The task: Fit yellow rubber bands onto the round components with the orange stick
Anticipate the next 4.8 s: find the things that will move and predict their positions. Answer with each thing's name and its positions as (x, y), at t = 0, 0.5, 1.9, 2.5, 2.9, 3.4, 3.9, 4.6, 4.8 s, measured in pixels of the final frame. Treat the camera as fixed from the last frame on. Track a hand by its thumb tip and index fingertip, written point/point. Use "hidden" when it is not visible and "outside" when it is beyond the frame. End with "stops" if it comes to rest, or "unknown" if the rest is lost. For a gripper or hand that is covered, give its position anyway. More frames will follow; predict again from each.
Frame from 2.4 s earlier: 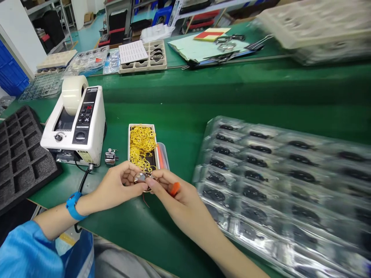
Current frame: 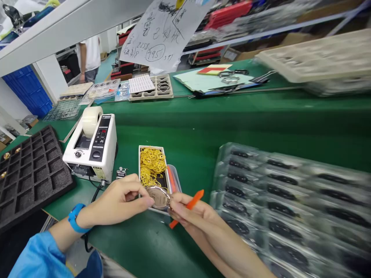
orange stick: (187, 208) (186, 209) (178, 216) (167, 218) (220, 165) (252, 134) outside outside outside
rose-gold watch case: (158, 198) (158, 201) (151, 208) (145, 207) (185, 157) (192, 129) stops
piece of clear tape: (152, 196) (154, 206) (151, 208) (145, 208) hidden hidden hidden hidden hidden
left hand: (156, 200)/(146, 209) (153, 199)/(145, 208) (170, 226)/(168, 209) (167, 231)/(164, 209) (140, 195)/(146, 185) (137, 191)/(145, 185) (138, 192)/(145, 186) (140, 187)/(142, 186) (138, 188)/(141, 185)
right hand: (170, 196)/(172, 214) (168, 200)/(171, 217) (162, 209)/(162, 221) (155, 208)/(151, 211) (190, 159)/(195, 168) (220, 133)/(216, 134) outside/(359, 219) outside outside

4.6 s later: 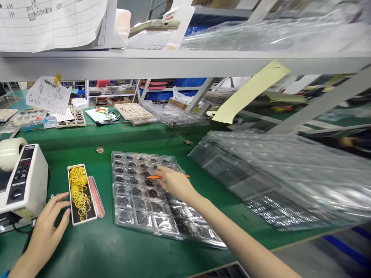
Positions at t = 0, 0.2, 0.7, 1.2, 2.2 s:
orange stick: (167, 177) (165, 176) (174, 173) (208, 171) (193, 197)
clear plastic tray lid: (155, 193) (156, 192) (159, 190) (190, 181) (178, 233)
left hand: (69, 210)/(72, 208) (69, 212)/(72, 207) (69, 213)/(71, 208) (70, 213)/(70, 209) (125, 210)/(126, 206)
right hand: (159, 178)/(153, 179) (162, 176)/(153, 177) (167, 174)/(159, 174) (192, 168)/(186, 172) (177, 194)/(166, 196)

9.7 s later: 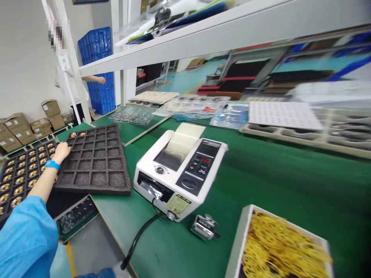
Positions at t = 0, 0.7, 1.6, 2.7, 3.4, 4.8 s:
rose-gold watch case: (83, 158) (177, 208) outside outside outside (279, 275)
left hand: (77, 144)/(75, 144) (161, 196)/(165, 191) outside outside outside outside/(305, 276)

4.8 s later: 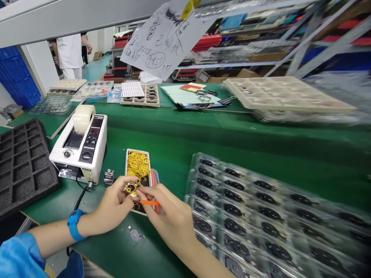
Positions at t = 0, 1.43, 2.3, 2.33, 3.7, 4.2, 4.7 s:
orange stick: (151, 204) (224, 233) (157, 263) (158, 244) (173, 187) (166, 187) (160, 187)
rose-gold watch case: (131, 189) (126, 180) (137, 192) (137, 193) (139, 187) stops
left hand: (134, 199)/(139, 181) (140, 190)/(132, 173) (153, 210)/(149, 208) (154, 212)/(150, 210) (140, 192)/(144, 176) (143, 193)/(148, 178) (144, 193)/(148, 180)
right hand: (143, 192)/(139, 193) (203, 224)/(195, 230) (158, 246)/(138, 241) (157, 236)/(140, 236) (146, 185)/(145, 193) (143, 184)/(143, 195) (144, 185)/(141, 194)

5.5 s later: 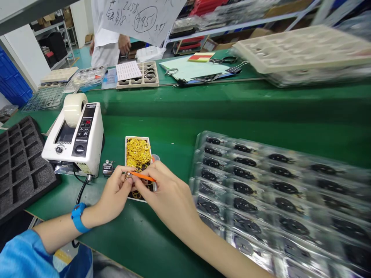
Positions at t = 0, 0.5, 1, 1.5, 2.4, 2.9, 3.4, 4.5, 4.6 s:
orange stick: (145, 177) (151, 174) (163, 199) (158, 190) (159, 190) (155, 189) (157, 186) (163, 179) (162, 179)
rose-gold watch case: (128, 177) (133, 182) (129, 178) (131, 180) (131, 182) (128, 183) (128, 179) (139, 168) (138, 169)
left hand: (138, 176)/(135, 172) (140, 179)/(136, 178) (140, 179)/(127, 178) (142, 184)/(139, 172) (140, 179)/(132, 178) (141, 187)/(130, 184) (142, 180)/(132, 184) (69, 175)/(81, 180) (64, 173)/(71, 181)
right hand: (138, 175)/(140, 185) (138, 173)/(146, 186) (142, 181)/(135, 180) (139, 177)/(135, 178) (145, 176)/(146, 178) (138, 183)/(140, 197) (137, 178)/(148, 195) (144, 177)/(143, 182) (143, 175)/(142, 181)

